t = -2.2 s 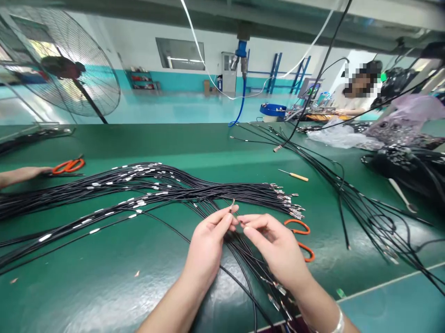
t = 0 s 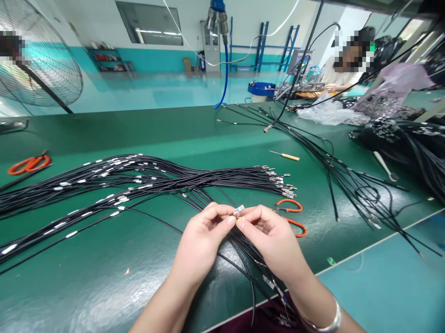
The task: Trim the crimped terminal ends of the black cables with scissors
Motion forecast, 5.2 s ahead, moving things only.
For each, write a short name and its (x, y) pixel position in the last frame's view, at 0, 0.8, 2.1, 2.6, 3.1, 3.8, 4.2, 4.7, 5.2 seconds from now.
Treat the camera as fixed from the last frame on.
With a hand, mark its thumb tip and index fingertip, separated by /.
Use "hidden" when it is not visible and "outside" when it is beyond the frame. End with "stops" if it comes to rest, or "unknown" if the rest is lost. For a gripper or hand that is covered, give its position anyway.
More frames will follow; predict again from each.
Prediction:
black cable with metal terminal: (235, 215) (229, 205) (225, 200) (224, 199) (218, 189) (217, 193) (220, 196) (236, 204) (258, 221)
thin white strip: hidden hidden hidden hidden hidden (240, 196) (242, 196) (261, 210) (278, 224)
left hand: (236, 217)/(240, 215) (230, 208)/(229, 210) (225, 203)/(227, 206) (226, 203)/(227, 205) (221, 191)/(225, 202) (220, 197)/(222, 206) (223, 199)/(223, 210) (235, 207)/(237, 213) (255, 224)/(265, 223)
right hand: (239, 222)/(242, 227) (236, 210)/(236, 215) (230, 202)/(230, 206) (229, 200)/(229, 204) (236, 195)/(234, 198) (219, 197)/(217, 193) (221, 198)/(222, 201) (248, 199)/(242, 201) (269, 219)/(264, 223)

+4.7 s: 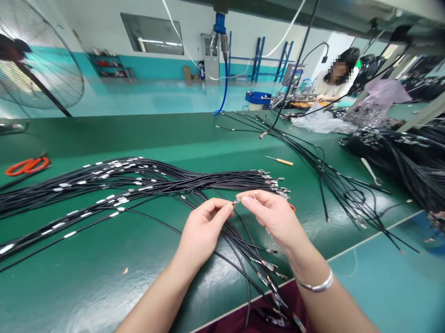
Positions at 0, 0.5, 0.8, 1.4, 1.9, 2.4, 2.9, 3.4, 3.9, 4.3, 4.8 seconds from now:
black cable with metal terminal: (234, 203) (254, 220) (256, 226) (259, 231) (261, 229) (260, 227) (262, 231) (258, 222) (254, 226) (251, 226) (243, 229)
thin white strip: (256, 209) (272, 222) (282, 229) (285, 234) (285, 231) (284, 229) (283, 231) (281, 230) (280, 228) (280, 244) (270, 262)
left hand: (233, 206)/(234, 211) (251, 223)/(260, 221) (252, 227)/(259, 225) (256, 231)/(260, 232) (258, 233)/(262, 228) (258, 231)/(264, 222) (257, 232)/(265, 228) (254, 222)/(257, 230) (257, 228)/(259, 232) (252, 224)/(259, 222) (250, 232)/(257, 226)
right hand: (245, 199)/(239, 200) (263, 217)/(259, 222) (265, 225)/(263, 231) (268, 232)/(266, 238) (268, 228)/(270, 237) (268, 227)/(268, 235) (267, 229)/(268, 237) (270, 221)/(268, 228) (265, 229)/(264, 236) (265, 240)/(257, 234) (262, 251)/(253, 244)

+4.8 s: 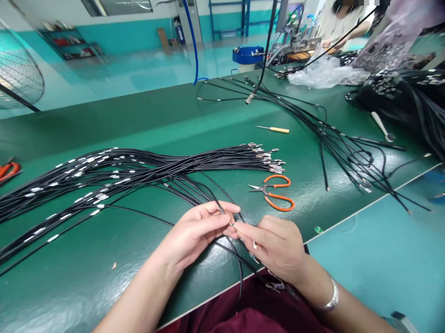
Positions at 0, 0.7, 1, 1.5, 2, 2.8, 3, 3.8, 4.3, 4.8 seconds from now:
orange-handled scissors: (274, 192) (274, 192) (274, 192) (274, 192) (274, 192) (280, 224) (284, 238) (270, 231) (267, 225) (267, 229)
black cable with metal terminal: (225, 215) (228, 212) (228, 212) (228, 212) (228, 211) (234, 215) (234, 214) (230, 214) (236, 206) (235, 212)
thin white strip: (255, 246) (361, 190) (332, 80) (293, 101) (305, 136) stops
right hand: (248, 234)/(237, 229) (327, 125)/(311, 131) (333, 41)/(323, 52) (296, 99)/(296, 96) (302, 151)/(292, 152) (283, 226)/(267, 208) (269, 242)/(269, 231) (253, 230)/(255, 218) (245, 216)/(250, 208) (243, 219)/(249, 209)

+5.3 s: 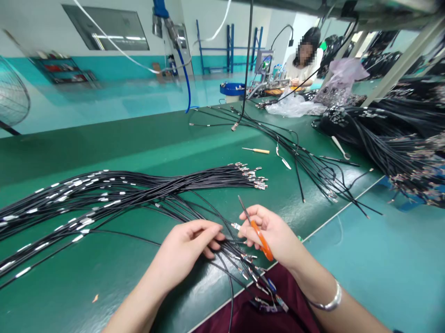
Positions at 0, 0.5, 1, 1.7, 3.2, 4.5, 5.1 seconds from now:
orange-handled scissors: (257, 233) (291, 208) (294, 208) (290, 227) (285, 260) (281, 250) (283, 250)
black cable with metal terminal: (220, 218) (226, 225) (226, 225) (247, 213) (248, 231) stops
left hand: (222, 226)/(225, 231) (217, 225)/(222, 219) (240, 186)/(243, 189) (236, 213)/(248, 209) (256, 230)/(252, 241) (258, 239)/(263, 241) (259, 238)/(257, 235)
right hand: (239, 230)/(242, 220) (278, 199)/(280, 196) (284, 196)/(283, 193) (271, 219)/(274, 208) (264, 251)/(271, 233) (264, 237)/(265, 228) (264, 237)/(265, 230)

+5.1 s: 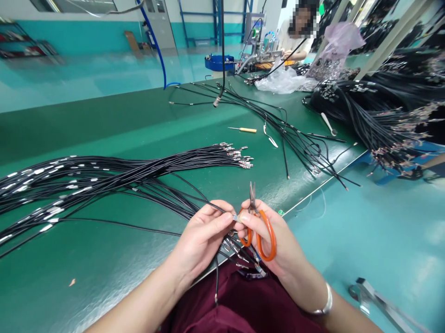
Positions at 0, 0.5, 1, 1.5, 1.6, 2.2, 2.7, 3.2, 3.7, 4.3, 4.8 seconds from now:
orange-handled scissors: (259, 225) (258, 230) (270, 229) (272, 236) (270, 236) stops
left hand: (235, 216)/(233, 213) (234, 219)/(235, 222) (239, 220)/(238, 218) (237, 226)/(237, 227) (237, 226)/(237, 227) (238, 228)/(236, 228) (238, 228)/(236, 230) (238, 226)/(237, 225) stops
right hand: (240, 214)/(244, 207) (239, 221)/(243, 211) (248, 221)/(250, 216) (255, 247)/(261, 239) (253, 249)/(258, 239) (252, 246)/(259, 237) (251, 241)/(260, 236) (250, 240)/(258, 239) (252, 235)/(260, 235) (251, 234)/(261, 235) (250, 236)/(260, 239)

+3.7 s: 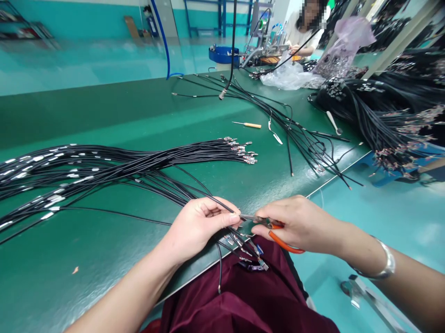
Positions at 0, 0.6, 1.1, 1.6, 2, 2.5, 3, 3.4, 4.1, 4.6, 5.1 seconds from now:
orange-handled scissors: (273, 228) (272, 227) (271, 231) (267, 218) (272, 215) (270, 218) (267, 219) (281, 218) (283, 252) (283, 252) (282, 248)
black cable with metal terminal: (232, 211) (232, 212) (233, 212) (234, 211) (235, 209) (240, 218) (237, 220) (237, 221) (239, 224) stops
left hand: (242, 219)/(240, 218) (242, 219)/(240, 219) (243, 218)/(241, 218) (245, 214)/(244, 221) (226, 213)/(236, 204) (240, 219)/(248, 217) (242, 222)/(247, 221) (236, 221)/(246, 220) (235, 223)/(247, 223) stops
right hand: (257, 228)/(264, 230) (256, 228)/(264, 229) (254, 230)/(263, 233) (246, 217)/(250, 207) (249, 212)/(249, 205) (247, 216)/(247, 209) (244, 219)/(245, 211) (259, 208)/(251, 215) (256, 248)/(256, 271) (256, 249)/(256, 267) (253, 253)/(259, 266)

